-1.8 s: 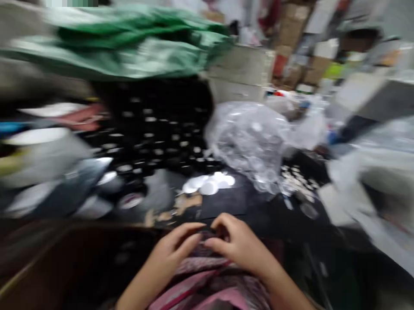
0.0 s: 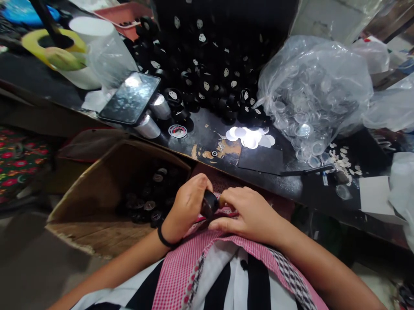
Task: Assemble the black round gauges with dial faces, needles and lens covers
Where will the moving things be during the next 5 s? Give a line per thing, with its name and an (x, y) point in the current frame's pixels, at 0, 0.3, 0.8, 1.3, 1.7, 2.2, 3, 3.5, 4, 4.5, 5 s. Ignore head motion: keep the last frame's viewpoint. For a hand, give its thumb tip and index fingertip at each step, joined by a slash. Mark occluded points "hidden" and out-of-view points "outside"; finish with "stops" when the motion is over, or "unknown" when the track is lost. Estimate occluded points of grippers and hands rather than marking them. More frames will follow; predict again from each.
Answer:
small clear bag of needles: (111, 64) (111, 64) (123, 72) (112, 65) (119, 70) (84, 5) (218, 120) (249, 122) (243, 125) (238, 126) (237, 126)
left hand: (202, 177)/(206, 195) (140, 170)/(141, 173) (114, 56)/(106, 50) (92, 48)/(79, 37) (119, 62)/(109, 51) outside (197, 139)/(201, 137) (201, 134)/(202, 128) (223, 143)/(224, 138) (232, 134)/(234, 132) (232, 133)/(233, 130)
right hand: (209, 219)/(223, 212) (219, 199)/(220, 203) (214, 202)/(213, 205) (209, 206)/(209, 207) (204, 210)/(203, 210) (202, 200)/(201, 202) (218, 117)/(224, 110) (248, 118)/(254, 113) (241, 120)/(248, 113) (234, 123)/(241, 115) (235, 127)/(240, 116)

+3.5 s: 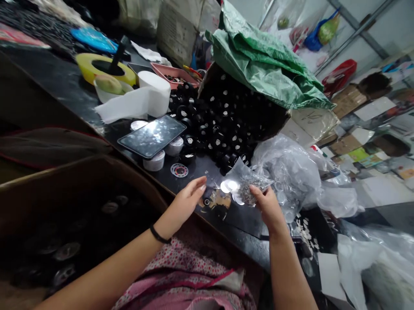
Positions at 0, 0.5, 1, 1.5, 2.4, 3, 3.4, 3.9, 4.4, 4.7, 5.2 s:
small clear bag of needles: (245, 183) (239, 183) (234, 182) (233, 181) (234, 181) (236, 180) (233, 182) (237, 180) (239, 179) (240, 182) (243, 181)
left hand: (206, 185)/(206, 178) (221, 196)/(221, 190) (230, 189)/(232, 188) (230, 189)/(231, 186) (228, 186)/(229, 183) (231, 187)/(233, 182) (230, 185)/(231, 182) (227, 185)/(229, 184) (228, 185)/(230, 184) (229, 185)/(231, 182) (226, 180)/(229, 180)
right hand: (249, 184)/(251, 177) (243, 183)/(246, 176) (237, 183)/(241, 175) (236, 186)/(239, 176) (236, 185)/(238, 177) (241, 182)/(242, 175) (235, 187)/(239, 178) (237, 184)/(242, 176) (241, 183)/(245, 175) (245, 186)/(247, 179) (246, 184)/(250, 177)

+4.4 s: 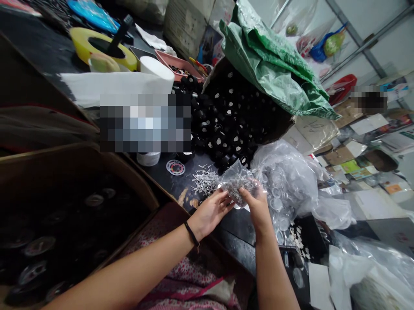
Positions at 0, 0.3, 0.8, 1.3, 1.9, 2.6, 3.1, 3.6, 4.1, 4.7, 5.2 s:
small clear bag of needles: (239, 183) (239, 187) (242, 186) (246, 187) (216, 175) hidden hidden (158, 102) stops
pile of white dial discs: (226, 188) (226, 188) (226, 188) (226, 188) (226, 188) (226, 188) (231, 192) (250, 203) (243, 199) (237, 196) (230, 194)
left hand: (227, 188)/(229, 188) (228, 188)/(230, 186) (225, 183)/(228, 183) (247, 199)/(241, 184) (233, 175)/(234, 164) unknown
right hand: (241, 188)/(245, 180) (244, 191)/(247, 184) (246, 189)/(250, 182) (253, 192)/(244, 187) (245, 174)/(231, 167) (224, 193)/(214, 185) (241, 192)/(239, 188) (228, 191)/(224, 187) (245, 223)/(247, 211) (241, 211)/(241, 201) (238, 204)/(236, 196)

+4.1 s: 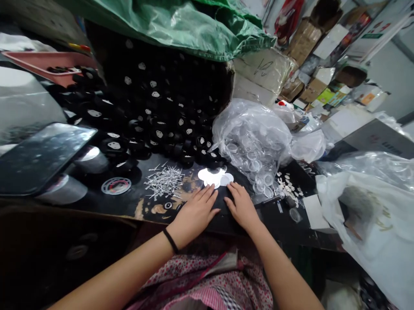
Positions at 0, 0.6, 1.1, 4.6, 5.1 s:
pile of white dial discs: (215, 177) (211, 177) (206, 177) (218, 183) (218, 183)
left hand: (220, 207)/(223, 194) (186, 193)/(177, 167) (198, 184)/(200, 176) unknown
right hand: (225, 197)/(225, 185) (217, 189)/(214, 180) (214, 184)/(209, 177) unknown

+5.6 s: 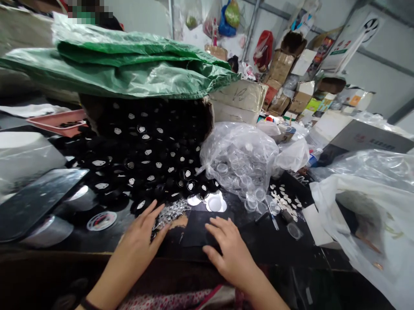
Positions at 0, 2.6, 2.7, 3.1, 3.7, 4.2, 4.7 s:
left hand: (168, 222)/(164, 204) (210, 187)/(219, 187) (207, 187)/(216, 186) (207, 192)/(213, 190) (221, 202)/(226, 201) (229, 208)/(228, 207) (262, 215)/(268, 209)
right hand: (205, 247)/(204, 227) (271, 217)/(272, 210) (275, 217)/(278, 209) (251, 174)/(257, 170) (237, 168)/(245, 169) (233, 172)/(237, 169) (266, 193)/(269, 187)

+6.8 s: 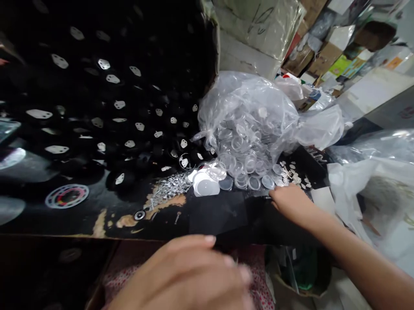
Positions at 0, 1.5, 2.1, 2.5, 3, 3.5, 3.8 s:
black round gauge housing: hidden hidden (162, 172) (177, 201) (189, 209) (172, 217) (174, 217)
left hand: (192, 274)/(219, 250) (194, 232)/(205, 219) (163, 177)/(165, 167) (168, 211)/(171, 199) (172, 224)/(187, 215) (169, 214)/(176, 204) (165, 211)/(175, 202)
right hand: (276, 201)/(272, 203) (220, 178)/(215, 166) (216, 182)/(213, 183) (220, 164)/(221, 167) (199, 192)/(194, 190) (197, 190)/(196, 188) (201, 183)/(207, 175)

